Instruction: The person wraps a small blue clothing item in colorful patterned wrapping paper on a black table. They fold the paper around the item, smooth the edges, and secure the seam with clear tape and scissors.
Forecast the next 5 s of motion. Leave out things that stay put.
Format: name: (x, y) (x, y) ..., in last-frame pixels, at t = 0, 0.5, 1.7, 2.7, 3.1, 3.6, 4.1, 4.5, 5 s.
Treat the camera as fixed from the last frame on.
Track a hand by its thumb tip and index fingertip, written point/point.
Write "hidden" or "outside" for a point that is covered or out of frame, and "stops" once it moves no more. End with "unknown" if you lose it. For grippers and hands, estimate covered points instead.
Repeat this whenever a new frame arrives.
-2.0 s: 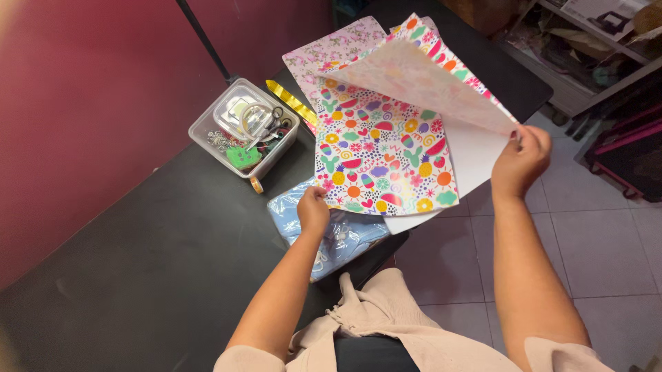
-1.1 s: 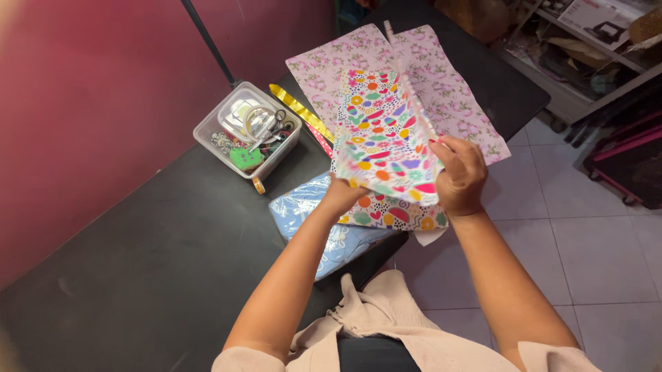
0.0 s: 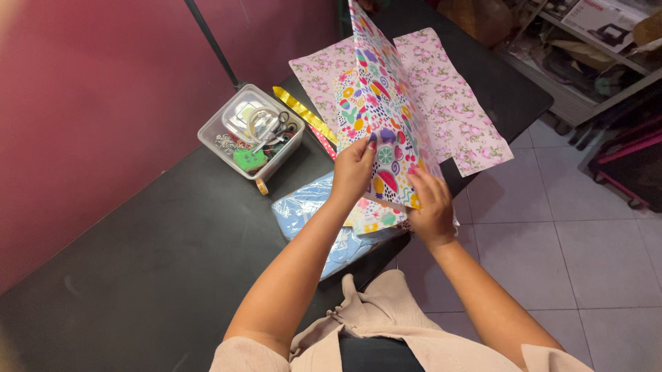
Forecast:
large colorful fruit-pattern wrapping paper sheet: (388, 119) (348, 123) (175, 290) (118, 316) (124, 318) (127, 307) (148, 299) (145, 303) (151, 304)
left hand: (375, 144)/(381, 143) (322, 164)/(329, 152) (190, 334)/(199, 325) (199, 348)/(172, 337) (179, 366)/(188, 348) outside/(194, 362) (201, 366)/(226, 366) (205, 351)/(195, 336) (213, 359)/(193, 337)
right hand: (412, 195)/(411, 173) (408, 182)/(419, 159) (290, 278)/(273, 259) (144, 363)/(132, 369) outside (213, 326)/(195, 308) (245, 309)/(231, 289) (251, 311)/(234, 290) (254, 311)/(239, 290)

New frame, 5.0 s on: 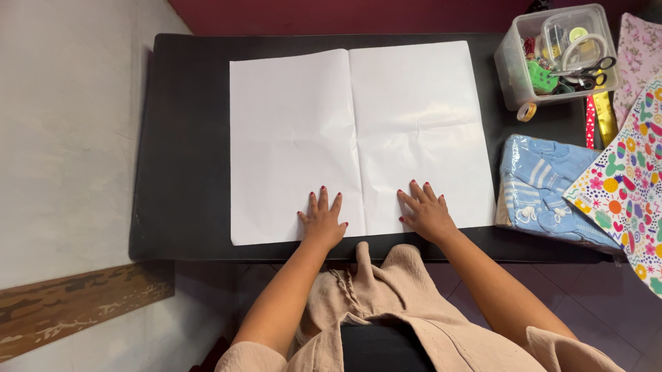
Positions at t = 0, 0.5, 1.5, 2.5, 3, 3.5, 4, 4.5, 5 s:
blue baby clothing set in clear plastic: (548, 190) (548, 190) (548, 190) (518, 179) (467, 181) (387, 172) (357, 158) (350, 165) (347, 167)
left hand: (345, 225)/(339, 194) (349, 227)/(343, 196) (457, 210)/(451, 190) (481, 184)/(463, 179) (392, 161)/(387, 158) (335, 199)/(331, 194) (325, 202)/(316, 195) (323, 210)/(314, 202) (318, 212)/(308, 200)
right hand: (401, 219)/(400, 192) (407, 220)/(404, 192) (533, 229)/(541, 232) (525, 221)/(513, 214) (483, 227)/(473, 217) (424, 199)/(417, 186) (403, 170)/(398, 160) (397, 178)/(396, 165) (396, 181)/(397, 169)

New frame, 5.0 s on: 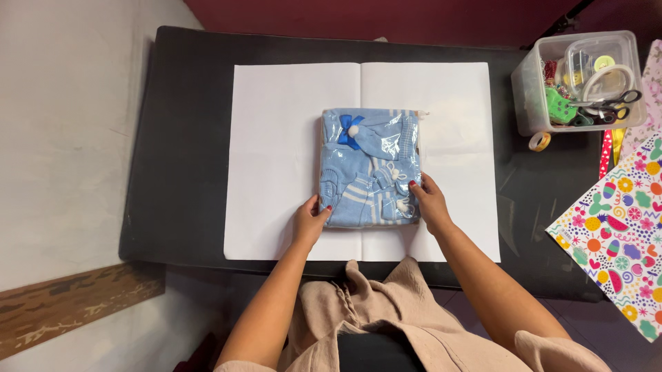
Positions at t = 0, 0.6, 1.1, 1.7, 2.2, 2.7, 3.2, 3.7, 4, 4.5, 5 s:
large colorful fruit-pattern wrapping paper sheet: (361, 160) (361, 160) (361, 160) (361, 160) (365, 152) (365, 155) (340, 152) stops
blue baby clothing set in clear plastic: (370, 167) (375, 160) (350, 156) stops
left hand: (330, 209)/(320, 196) (333, 211)/(323, 193) (356, 242)/(360, 218) (373, 229)/(377, 200) (384, 233)/(392, 201) (384, 232)/(390, 202) (376, 207)/(377, 194) (375, 190)/(363, 174) (371, 193)/(364, 181) (365, 196)/(364, 188) (359, 193)/(354, 177)
right hand: (412, 184)/(413, 172) (415, 194)/(427, 178) (400, 239)/(398, 222) (440, 219)/(446, 206) (480, 214)/(506, 207) (482, 202)/(490, 196) (397, 210)/(403, 188) (383, 215)/(377, 196) (381, 218)/(373, 202) (385, 196)/(381, 169) (377, 200)/(376, 171)

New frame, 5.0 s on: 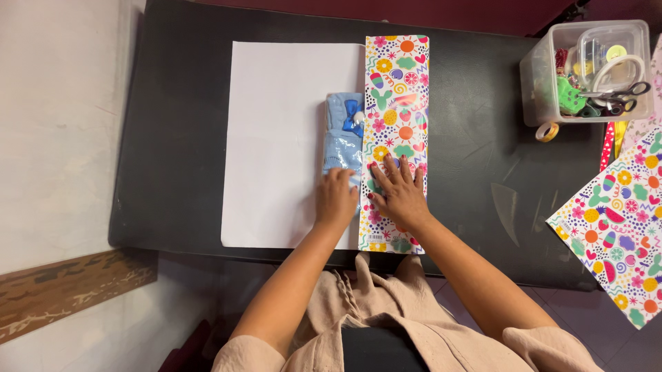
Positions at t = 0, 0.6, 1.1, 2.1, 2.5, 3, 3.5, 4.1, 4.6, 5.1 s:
large colorful fruit-pattern wrapping paper sheet: (333, 145) (334, 145) (333, 146) (348, 144) (377, 142) (372, 139) (370, 143) (371, 142) (377, 143) (376, 146)
left hand: (355, 189)/(350, 173) (338, 190)/(322, 165) (268, 194)/(249, 181) (255, 173)/(250, 174) (322, 160)/(318, 154) (395, 185)/(389, 179) (388, 192)/(385, 186) (353, 188)/(323, 161) (348, 186)/(320, 168) (345, 188)/(321, 173)
right hand: (373, 196)/(373, 166) (372, 197)/(373, 167) (376, 198)/(378, 167) (382, 196)/(385, 165) (379, 194)/(382, 163) (382, 193)/(382, 170) (397, 179)/(395, 170) (400, 191)/(408, 194) (413, 189)/(420, 195) (417, 190)/(424, 195)

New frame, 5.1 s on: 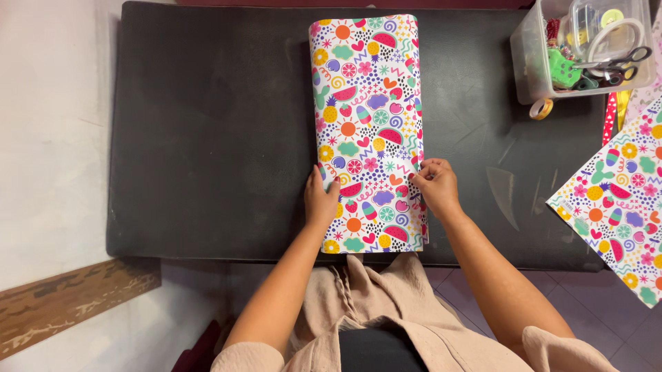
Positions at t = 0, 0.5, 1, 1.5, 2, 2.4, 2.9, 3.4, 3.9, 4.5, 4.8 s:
large colorful fruit-pattern wrapping paper sheet: (368, 134) (370, 129) (371, 133) (370, 136) (367, 132) (358, 133) (356, 137) (353, 137) (360, 137) (368, 134) (369, 130)
left hand: (338, 179)/(314, 166) (325, 173)/(318, 161) (332, 178)/(324, 163) (334, 178)/(314, 162) (334, 178)/(300, 158) (368, 207)/(338, 158) (326, 191)/(317, 158) (323, 188)/(322, 167) (353, 175)/(347, 175) (402, 171)/(396, 168) (402, 173)/(397, 170)
right hand: (412, 177)/(418, 181) (412, 175)/(419, 180) (417, 170)/(418, 171) (407, 173)/(410, 171) (391, 184)/(388, 163) (362, 208)/(357, 173) (382, 194)/(377, 165) (383, 179)/(373, 167) (376, 183)/(371, 173) (404, 175)/(401, 164) (415, 179)/(428, 154)

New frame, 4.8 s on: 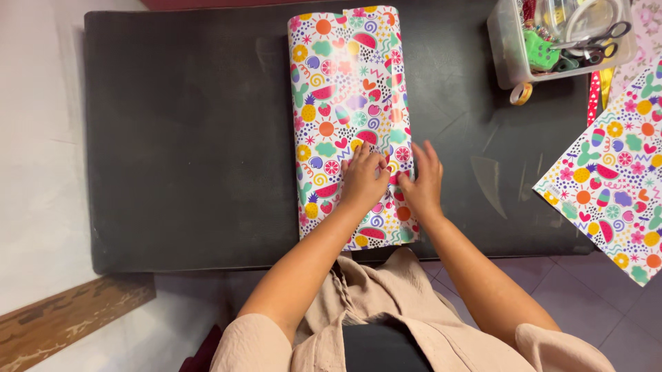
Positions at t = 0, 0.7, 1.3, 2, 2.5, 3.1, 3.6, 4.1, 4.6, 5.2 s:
large colorful fruit-pattern wrapping paper sheet: (352, 128) (346, 126) (345, 124) (350, 120) (348, 125) (348, 126) (354, 123) (358, 124) (357, 125) (338, 126)
left hand: (388, 169)/(384, 166) (386, 169)/(382, 168) (366, 175)/(372, 160) (375, 171)/(376, 142) (372, 169)/(373, 140) (376, 170)/(374, 140) (364, 157)/(364, 133) (361, 167)/(325, 131) (356, 175)/(334, 139) (331, 174)/(292, 131)
right hand: (402, 174)/(413, 148) (383, 184)/(381, 163) (397, 199)/(394, 185) (405, 227)/(399, 227) (388, 220)/(386, 219) (387, 229)/(383, 231) (400, 244)/(397, 248) (405, 156)/(412, 134) (401, 152)/(399, 128) (334, 166)/(318, 138)

